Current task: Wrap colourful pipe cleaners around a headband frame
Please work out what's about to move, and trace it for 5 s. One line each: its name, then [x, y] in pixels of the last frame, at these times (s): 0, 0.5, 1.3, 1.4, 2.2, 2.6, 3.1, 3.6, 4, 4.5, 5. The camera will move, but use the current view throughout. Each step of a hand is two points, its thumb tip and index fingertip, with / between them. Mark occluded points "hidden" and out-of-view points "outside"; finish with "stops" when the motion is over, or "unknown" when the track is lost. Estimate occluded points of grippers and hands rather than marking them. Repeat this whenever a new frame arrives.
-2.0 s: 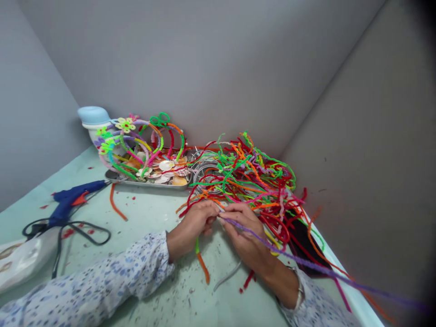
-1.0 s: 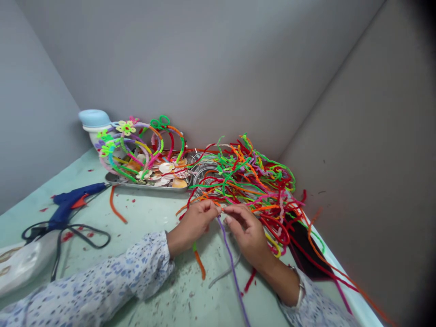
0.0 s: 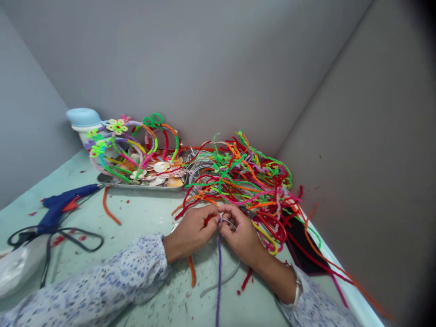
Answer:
purple pipe cleaner: [220, 268] [220, 268] [218, 269] [217, 269] [209, 266] [208, 258] [210, 250] [206, 253] [219, 192] [233, 191] [238, 202]
right hand: [222, 224]/[217, 211] [223, 223]/[219, 211] [224, 220]/[218, 211] [226, 214]/[219, 209] [225, 211]/[231, 210] [225, 214]/[232, 216] [224, 213]/[230, 215] [225, 210]/[228, 204] [225, 216]/[229, 211] [238, 206]/[235, 206] [222, 218]/[221, 214]

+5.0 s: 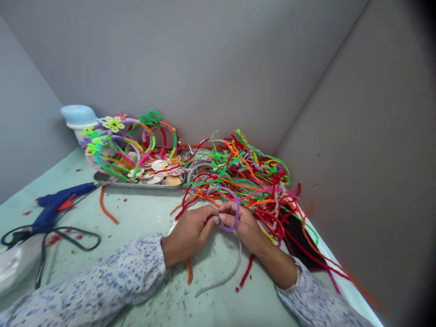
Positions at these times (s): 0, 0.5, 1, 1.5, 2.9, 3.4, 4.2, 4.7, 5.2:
headband frame partly wrapped in orange and green: [219, 219] [218, 217] [219, 216] [219, 216] [217, 211] [219, 210] [220, 213] [225, 232] [202, 202]
purple pipe cleaner: [236, 200] [233, 215] [230, 218] [229, 225] [225, 219] [223, 219] [225, 220] [205, 255] [192, 198]
left hand: [217, 219]/[222, 223] [215, 217]/[219, 221] [214, 215]/[218, 216] [215, 216]/[218, 219] [214, 212]/[215, 215] [213, 214]/[214, 218] [213, 217]/[213, 221] [227, 233]/[221, 238] [205, 194]/[202, 200]
right hand: [220, 216]/[219, 212] [216, 218]/[217, 213] [218, 219]/[218, 215] [220, 218]/[217, 215] [225, 210]/[220, 208] [226, 211]/[221, 208] [225, 214]/[221, 213] [224, 207]/[216, 203] [216, 218]/[210, 214]

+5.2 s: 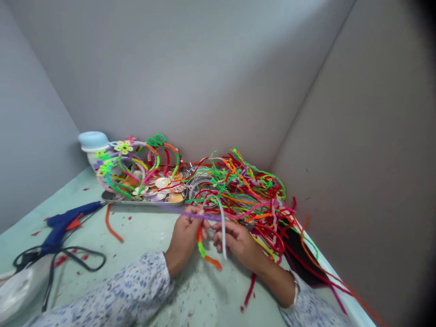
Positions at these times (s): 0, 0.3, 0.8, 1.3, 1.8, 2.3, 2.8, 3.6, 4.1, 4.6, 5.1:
headband frame partly wrapped in orange and green: [204, 218] [202, 223] [202, 218] [204, 216] [213, 219] [214, 221] [213, 224] [217, 230] stops
purple pipe cleaner: [194, 214] [187, 207] [190, 191] [202, 182] [194, 239] [192, 242] [195, 240] [196, 241] [197, 240] [199, 239] [201, 236]
left hand: [206, 210]/[204, 216] [205, 214]/[203, 218] [205, 212]/[204, 219] [210, 215]/[206, 222] [212, 217]/[209, 231] [212, 218]/[210, 232] [209, 222]/[208, 236] [213, 227]/[211, 239] stops
right hand: [217, 233]/[212, 229] [210, 252]/[210, 240] [219, 236]/[213, 232] [224, 224]/[223, 220] [228, 224]/[225, 224] [225, 224]/[221, 222] [224, 227]/[220, 227] [220, 233]/[214, 236] [221, 233]/[216, 237] [221, 236]/[216, 241] [222, 233]/[218, 241]

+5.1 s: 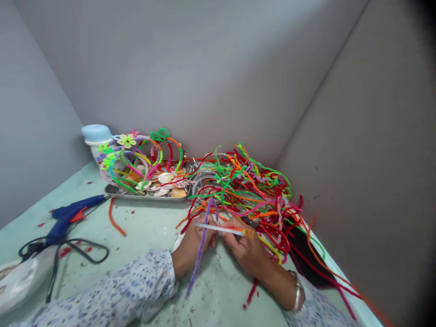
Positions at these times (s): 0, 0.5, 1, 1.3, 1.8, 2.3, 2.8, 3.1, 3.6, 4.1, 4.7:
purple pipe cleaner: [204, 233] [205, 230] [204, 227] [206, 225] [204, 226] [212, 211] [206, 220] [210, 210] [211, 216] [218, 205] [221, 200]
left hand: [218, 222]/[214, 238] [219, 223]/[216, 237] [219, 222]/[217, 237] [219, 219]/[216, 240] [219, 221]/[214, 241] [220, 224]/[217, 230] [218, 224]/[214, 231] [219, 225]/[216, 229] [219, 225]/[220, 222] stops

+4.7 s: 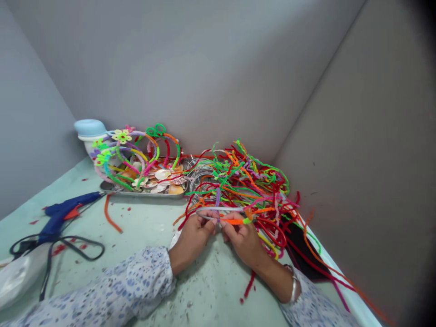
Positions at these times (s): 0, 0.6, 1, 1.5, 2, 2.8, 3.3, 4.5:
purple pipe cleaner: [219, 196] [216, 195] [219, 190] [217, 195] [214, 199] [215, 216] [216, 220] [214, 220]
left hand: [219, 219]/[220, 220] [219, 220]/[218, 228] [219, 219]/[214, 232] [219, 219]/[218, 226] stops

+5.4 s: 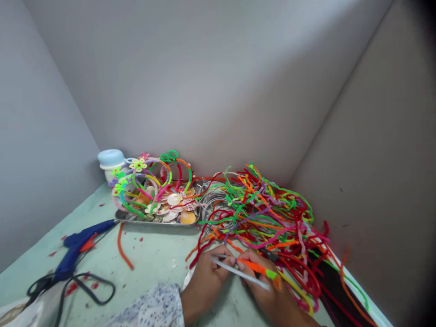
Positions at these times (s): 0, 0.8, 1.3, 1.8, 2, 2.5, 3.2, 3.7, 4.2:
headband frame partly wrapped in orange and green: [236, 260] [234, 258] [234, 255] [233, 256] [232, 255] [231, 253] [230, 252] [230, 252] [236, 252]
left hand: [235, 258]/[233, 272] [234, 257]/[233, 269] [236, 254]/[234, 267] [236, 257]/[235, 266] [237, 257]/[234, 265] [238, 255]/[233, 264] [237, 253]/[232, 264] [237, 254]/[232, 264] [238, 254]/[236, 262]
right hand: [243, 262]/[238, 271] [243, 266]/[238, 272] [244, 263]/[238, 267] [243, 266]/[233, 264] [243, 268]/[233, 262] [243, 266]/[235, 265] [242, 265]/[234, 263] [242, 267]/[234, 260] [242, 259]/[237, 261]

